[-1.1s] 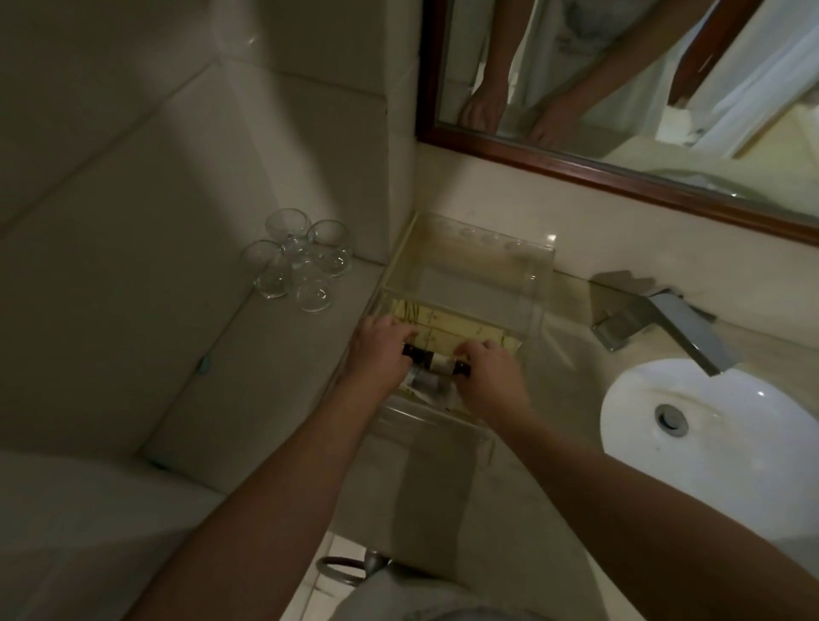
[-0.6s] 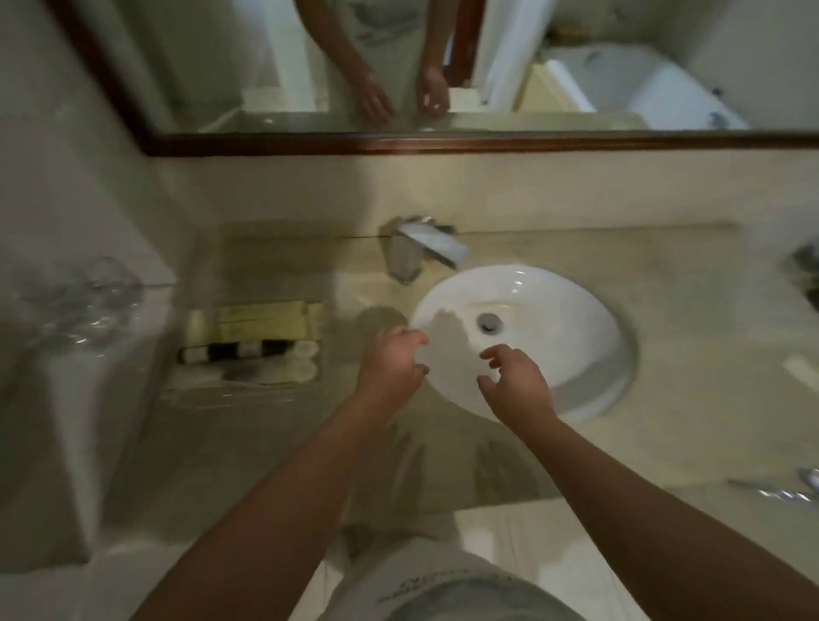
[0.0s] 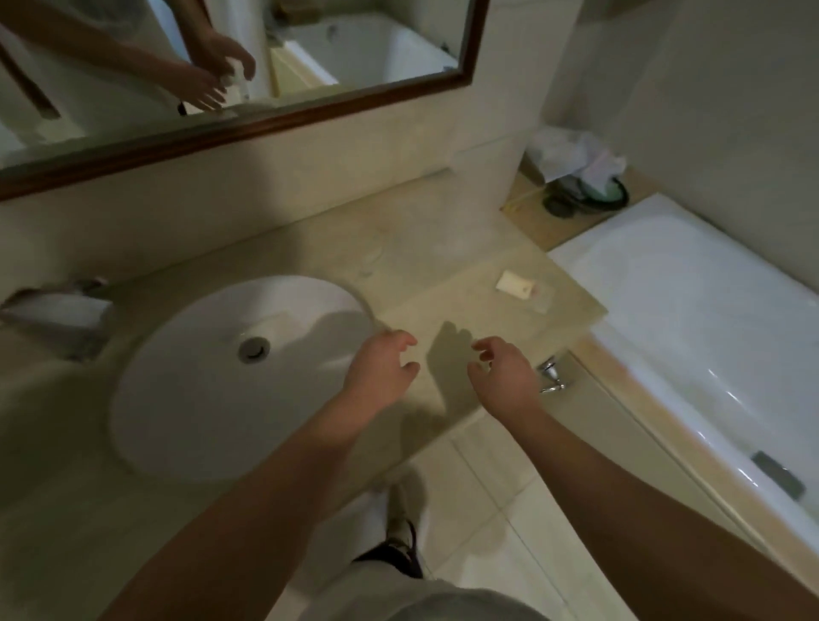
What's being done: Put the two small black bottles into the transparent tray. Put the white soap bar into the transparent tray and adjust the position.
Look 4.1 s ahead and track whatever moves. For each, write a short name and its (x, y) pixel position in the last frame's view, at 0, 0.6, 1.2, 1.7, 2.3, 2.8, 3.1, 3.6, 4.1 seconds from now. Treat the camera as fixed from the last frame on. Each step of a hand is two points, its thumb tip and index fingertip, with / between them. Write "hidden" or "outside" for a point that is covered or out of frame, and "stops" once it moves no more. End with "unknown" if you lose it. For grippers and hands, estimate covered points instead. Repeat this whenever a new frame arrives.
white wrapped soap bar: (517, 286) (513, 282) (428, 291) (85, 548) outside outside outside outside outside
left hand: (416, 367)/(414, 346) (481, 282)/(473, 271) (402, 301)/(386, 292) outside outside outside outside outside outside
right hand: (472, 367)/(473, 350) (516, 288)/(527, 272) (442, 290)/(439, 287) (102, 541)/(110, 535) outside outside outside outside outside

